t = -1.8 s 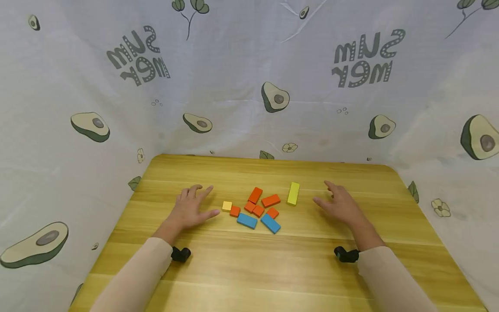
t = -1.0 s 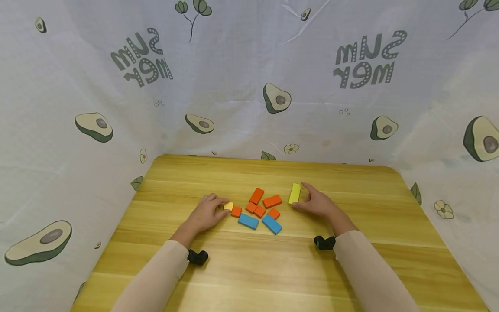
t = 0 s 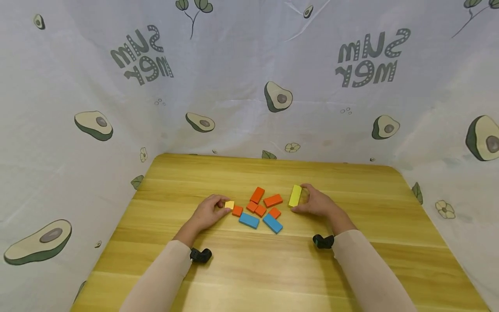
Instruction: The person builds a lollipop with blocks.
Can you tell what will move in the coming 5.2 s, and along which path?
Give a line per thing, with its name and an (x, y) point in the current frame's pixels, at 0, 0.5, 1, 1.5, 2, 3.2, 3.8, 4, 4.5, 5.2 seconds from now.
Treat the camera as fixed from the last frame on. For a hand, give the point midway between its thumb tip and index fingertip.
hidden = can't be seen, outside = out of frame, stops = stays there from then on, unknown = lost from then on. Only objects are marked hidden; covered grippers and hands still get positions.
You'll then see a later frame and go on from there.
long yellow block: (296, 196) (296, 201) (286, 213) (262, 242) stops
small yellow block: (229, 205) (229, 205) (229, 205) (229, 205) (229, 205) (247, 230) (256, 219) (258, 219) stops
blue rectangular block: (249, 220) (249, 220) (249, 220) (249, 220) (249, 220) (249, 220) (255, 208) stops
small orange block: (260, 211) (260, 211) (260, 211) (260, 211) (260, 211) (260, 211) (264, 202) stops
left hand: (239, 206) (239, 207) (239, 206) (238, 207) (237, 207) (255, 233) (265, 221) stops
right hand: (306, 198) (307, 203) (297, 215) (272, 243) stops

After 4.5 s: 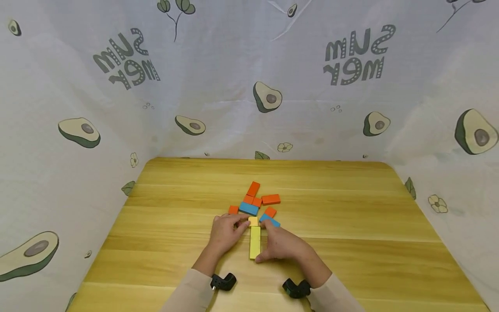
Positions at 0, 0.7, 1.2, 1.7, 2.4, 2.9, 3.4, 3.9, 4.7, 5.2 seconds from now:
blue rectangular block: (270, 221) (270, 221) (270, 221) (270, 221) (270, 223) (270, 220) (260, 219) stops
left hand: (259, 221) (260, 221) (260, 221) (265, 228) (267, 234) (270, 241) (271, 241) (271, 240) (271, 240) (271, 236)
right hand: (265, 245) (264, 245) (265, 246) (267, 244) (286, 232) (285, 227) (274, 221) (273, 224) unknown

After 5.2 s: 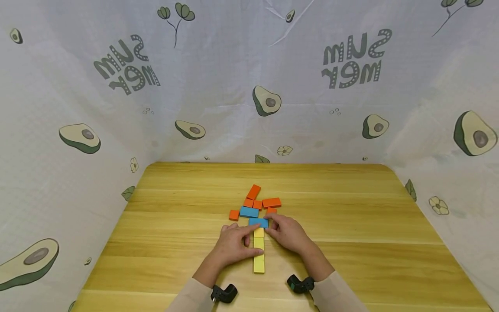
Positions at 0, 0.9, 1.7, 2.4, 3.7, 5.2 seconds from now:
small orange block: (271, 211) (270, 213) (252, 217) stops
right hand: (273, 227) (282, 217) (262, 222) (263, 214) stops

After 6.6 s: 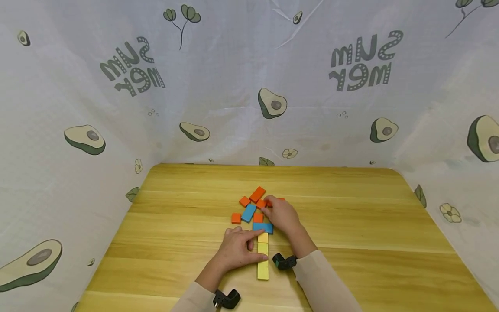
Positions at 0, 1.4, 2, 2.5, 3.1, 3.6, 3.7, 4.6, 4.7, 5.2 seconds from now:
small orange block: (261, 204) (269, 218) stops
right hand: (272, 207) (281, 219) (280, 219) (280, 219) (280, 219) (280, 219) (279, 219) (295, 204) stops

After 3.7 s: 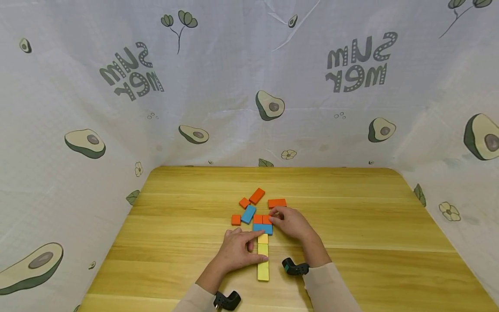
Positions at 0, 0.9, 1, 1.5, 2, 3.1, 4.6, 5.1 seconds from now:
orange rectangular block: (277, 204) (277, 204) (277, 204) (281, 207) (281, 207) (276, 216) stops
right hand: (278, 220) (294, 205) (293, 205) (295, 203) (292, 211) (287, 215) stops

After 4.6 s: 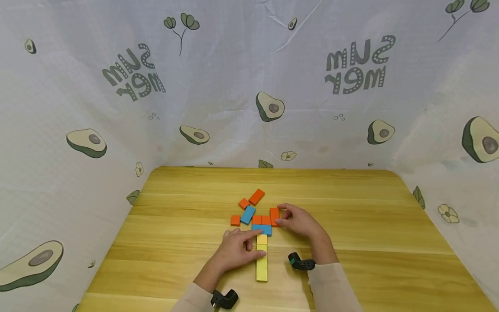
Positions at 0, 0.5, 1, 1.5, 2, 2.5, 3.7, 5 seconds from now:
left hand: (273, 243) (256, 214) (256, 215) (256, 216) (256, 217) (257, 217) (257, 217) (243, 220)

